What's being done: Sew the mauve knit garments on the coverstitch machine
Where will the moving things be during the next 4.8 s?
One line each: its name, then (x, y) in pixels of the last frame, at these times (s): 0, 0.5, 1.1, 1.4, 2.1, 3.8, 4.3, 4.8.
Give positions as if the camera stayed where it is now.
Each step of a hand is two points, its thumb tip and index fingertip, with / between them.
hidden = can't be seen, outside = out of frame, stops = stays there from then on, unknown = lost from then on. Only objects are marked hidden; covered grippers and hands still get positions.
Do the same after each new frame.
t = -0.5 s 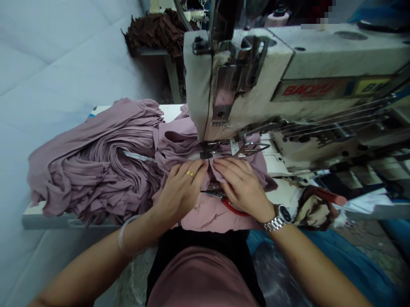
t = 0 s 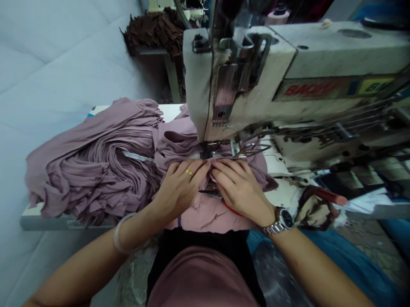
mauve knit garment piece: (208, 166) (206, 165) (204, 159) (205, 157) (194, 149) (187, 156) (186, 152) (220, 158)
left hand: (199, 181)/(208, 164) (198, 180)/(208, 164) (200, 175)/(207, 162) (200, 179)/(207, 171) (205, 173)/(207, 163) (175, 169)/(164, 170) unknown
right hand: (217, 182)/(211, 173) (214, 182)/(210, 166) (213, 177)/(208, 162) (217, 180)/(209, 172) (213, 166)/(208, 160) (262, 174)/(267, 179) (282, 184)/(277, 185) (332, 171)/(310, 170)

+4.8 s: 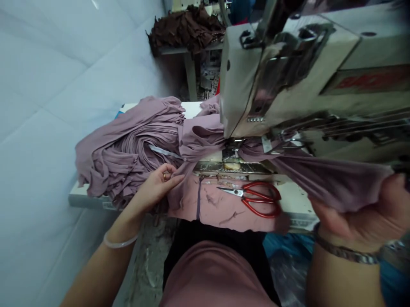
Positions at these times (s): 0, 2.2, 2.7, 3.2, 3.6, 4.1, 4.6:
mauve knit garment piece: hidden (280, 158) (239, 167) (230, 169) (236, 165) (236, 165) (230, 165)
left hand: (185, 176)/(178, 174) (176, 134)/(165, 136) (228, 176)/(236, 167) (219, 175)/(227, 167) (224, 171)/(237, 158) (220, 174)/(230, 158) (219, 176)/(231, 164)
right hand: (388, 174)/(357, 172) (388, 186)/(380, 200) (240, 184)/(240, 168) (244, 183)/(244, 177) (258, 177)/(245, 166) (252, 180)/(243, 172) (244, 179)/(235, 166)

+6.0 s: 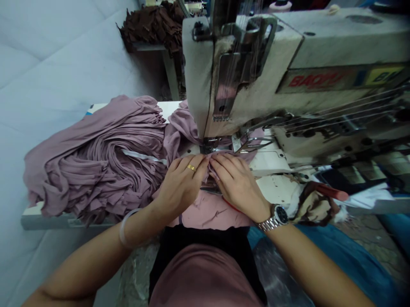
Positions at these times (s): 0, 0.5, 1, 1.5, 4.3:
mauve knit garment piece: (206, 162) (207, 158) (203, 154) (197, 147) hidden
left hand: (201, 175)/(208, 160) (201, 174)/(209, 163) (202, 174)/(207, 165) (204, 168)/(207, 158) (141, 119)/(140, 112)
right hand: (215, 176)/(210, 160) (216, 173)/(210, 160) (214, 171)/(208, 163) (214, 159)/(210, 158) (254, 139)/(257, 137)

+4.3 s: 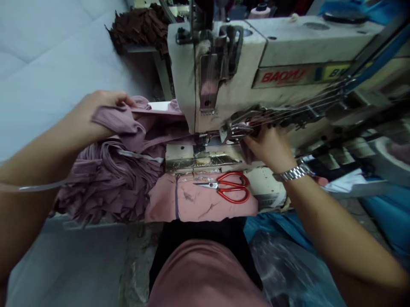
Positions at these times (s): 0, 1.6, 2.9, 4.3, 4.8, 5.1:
mauve knit garment piece: (151, 126) (173, 138) (192, 154) (199, 158) (206, 160) (207, 159)
left hand: (134, 118)/(133, 112) (119, 122)/(144, 120) (193, 169)/(203, 159) (193, 170)/(202, 155) (196, 172)/(201, 155) (197, 173)/(201, 154)
right hand: (242, 134)/(245, 132) (276, 146)/(247, 147) (221, 172)/(210, 157) (210, 172)/(204, 159) (210, 183)/(202, 175) (211, 182)/(202, 172)

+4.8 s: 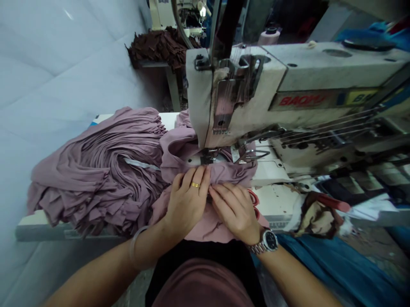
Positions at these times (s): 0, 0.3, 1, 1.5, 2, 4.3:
mauve knit garment piece: (213, 175) (215, 173) (206, 170) (206, 171) (203, 163) (181, 143)
left hand: (203, 187)/(208, 169) (204, 187)/(209, 168) (197, 188)/(208, 173) (197, 185)/(208, 172) (200, 182)/(207, 167) (136, 125)/(132, 112)
right hand: (217, 200)/(209, 190) (219, 199)/(210, 188) (219, 187)/(210, 175) (216, 188)/(210, 174) (213, 182)/(209, 167) (232, 161)/(236, 164)

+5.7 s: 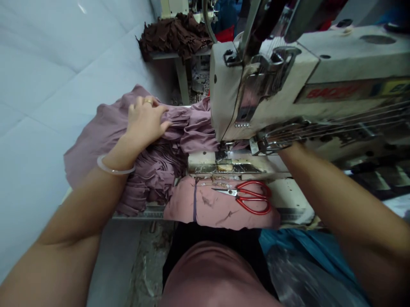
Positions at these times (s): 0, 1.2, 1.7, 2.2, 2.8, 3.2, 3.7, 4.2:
mauve knit garment piece: (170, 119) (196, 120) (199, 140) (200, 142) (203, 144) (216, 164) (218, 166) (221, 166)
left hand: (171, 125)/(169, 112) (202, 106)/(205, 101) (152, 145)/(151, 142) unknown

